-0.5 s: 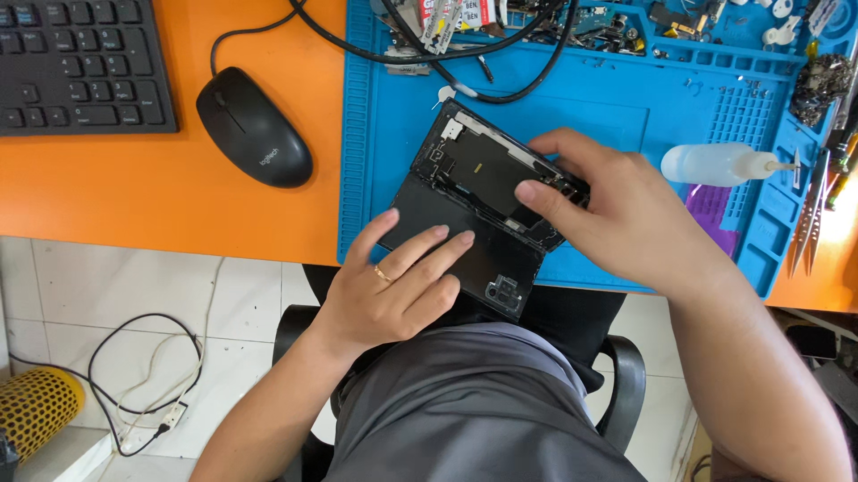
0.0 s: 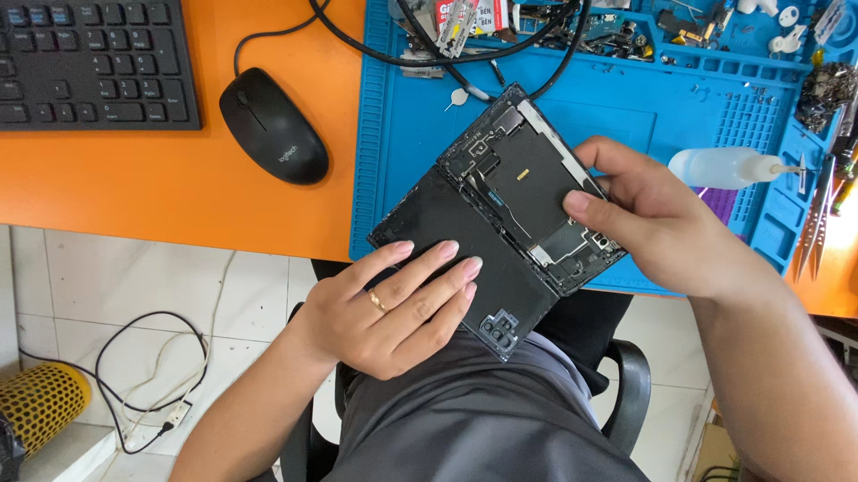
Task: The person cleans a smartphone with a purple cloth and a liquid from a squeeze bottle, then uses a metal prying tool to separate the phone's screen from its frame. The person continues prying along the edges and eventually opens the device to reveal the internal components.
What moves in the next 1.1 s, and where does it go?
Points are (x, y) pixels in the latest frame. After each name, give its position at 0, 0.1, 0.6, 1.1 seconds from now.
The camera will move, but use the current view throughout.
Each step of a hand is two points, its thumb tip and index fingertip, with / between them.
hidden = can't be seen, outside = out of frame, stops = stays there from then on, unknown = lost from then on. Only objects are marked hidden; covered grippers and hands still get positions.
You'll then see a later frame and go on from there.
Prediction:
black smartphone with opened back cover: (493, 222) (498, 220) (539, 196) (538, 198)
left hand: (465, 308)/(471, 290) (467, 302)/(465, 297) (439, 257)/(413, 218) (452, 215)/(458, 186)
right hand: (568, 198)/(553, 189) (588, 208)/(570, 187) (624, 229)/(618, 201) (625, 234)/(618, 204)

